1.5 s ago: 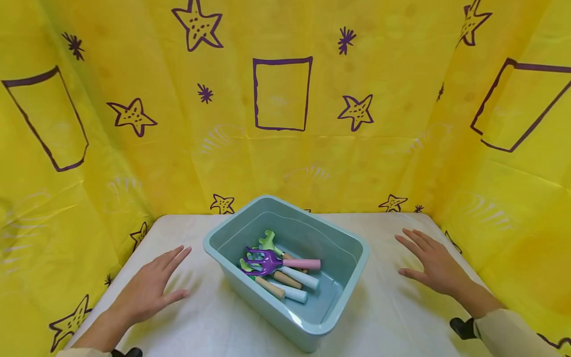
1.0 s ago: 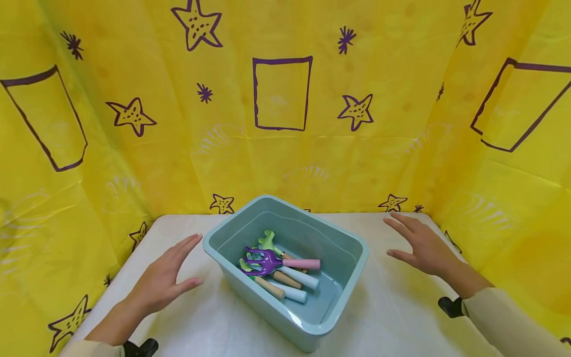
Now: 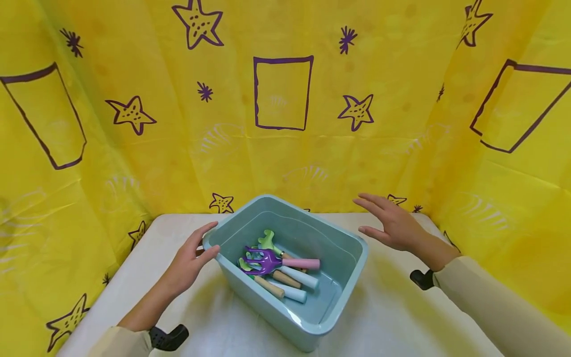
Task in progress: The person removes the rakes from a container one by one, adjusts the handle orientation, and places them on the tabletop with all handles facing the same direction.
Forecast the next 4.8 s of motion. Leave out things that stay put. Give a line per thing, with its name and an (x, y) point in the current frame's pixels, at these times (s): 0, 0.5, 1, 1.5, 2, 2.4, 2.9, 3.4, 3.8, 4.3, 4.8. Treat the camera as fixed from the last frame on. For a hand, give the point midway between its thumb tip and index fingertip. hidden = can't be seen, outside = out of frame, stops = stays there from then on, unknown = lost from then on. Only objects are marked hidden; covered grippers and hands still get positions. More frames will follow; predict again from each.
right hand: (355, 218) (332, 209) (313, 204) (285, 218) (270, 234) (266, 244) (273, 260) (273, 262) (274, 262) (277, 268) (273, 262)

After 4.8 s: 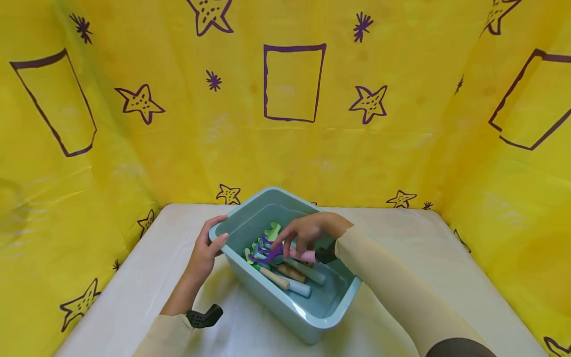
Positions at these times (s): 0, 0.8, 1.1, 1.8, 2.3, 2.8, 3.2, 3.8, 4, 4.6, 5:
purple rake with pink handle: (282, 252) (284, 239) (289, 220) (343, 198) (367, 213) (376, 236) (380, 242) (379, 246) (379, 248) (378, 242) (374, 234)
right hand: (280, 256) (282, 241) (292, 223) (347, 200) (370, 213) (375, 238) (380, 248) (379, 265) (380, 271) (380, 265) (376, 254)

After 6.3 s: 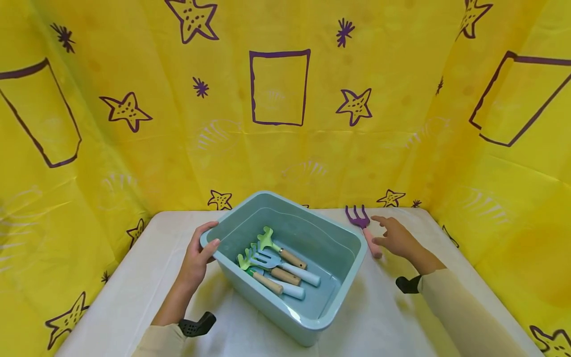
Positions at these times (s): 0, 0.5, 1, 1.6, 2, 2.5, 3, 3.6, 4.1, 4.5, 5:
right hand: (370, 231) (358, 204) (339, 191) (314, 188) (296, 193) (276, 200) (263, 209) (264, 222) (267, 244) (270, 256) (273, 261)

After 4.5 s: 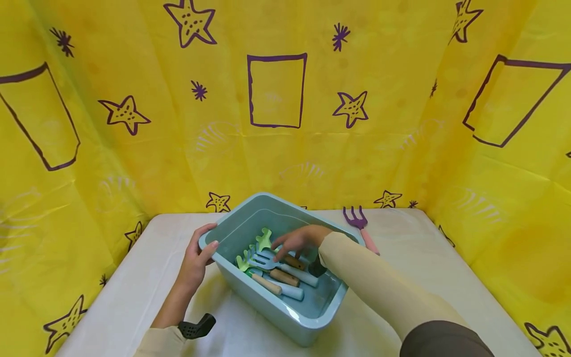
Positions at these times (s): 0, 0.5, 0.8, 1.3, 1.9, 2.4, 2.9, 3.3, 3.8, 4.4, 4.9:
light green rake with wooden handle: (279, 252) (278, 251) (275, 247) (272, 242) (269, 234) (273, 218) (282, 203) (301, 190) (329, 195) (354, 207) (369, 219)
right hand: (268, 257) (271, 262) (268, 256) (266, 235) (266, 222) (275, 208) (298, 195) (322, 189) (346, 200) (365, 218) (376, 231)

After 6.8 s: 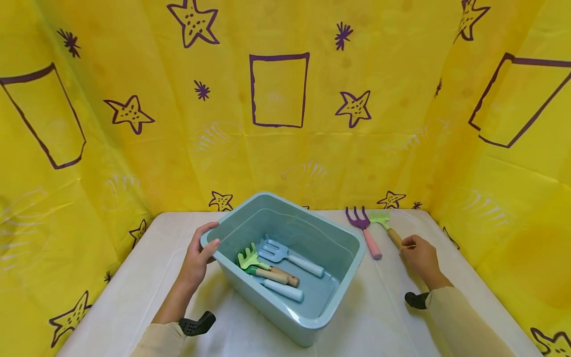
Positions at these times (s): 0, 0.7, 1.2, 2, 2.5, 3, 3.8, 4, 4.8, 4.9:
right hand: (402, 250) (401, 249) (401, 245) (397, 218) (378, 186) (341, 173) (285, 189) (272, 197) (255, 232) (255, 238)

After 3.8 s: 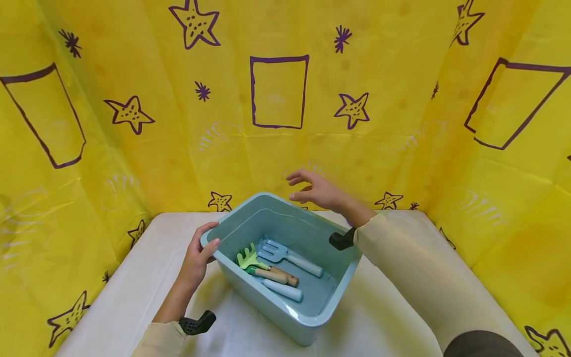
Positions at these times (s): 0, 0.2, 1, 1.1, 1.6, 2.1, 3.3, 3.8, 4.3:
dark green rake with pale wooden handle: (257, 272) (257, 272) (257, 272) (257, 272) (257, 272) (257, 271) (254, 251) (255, 231) (264, 220)
right hand: (285, 189) (272, 197) (255, 232) (255, 238) (260, 268) (260, 276) (258, 228) (262, 209) (268, 199)

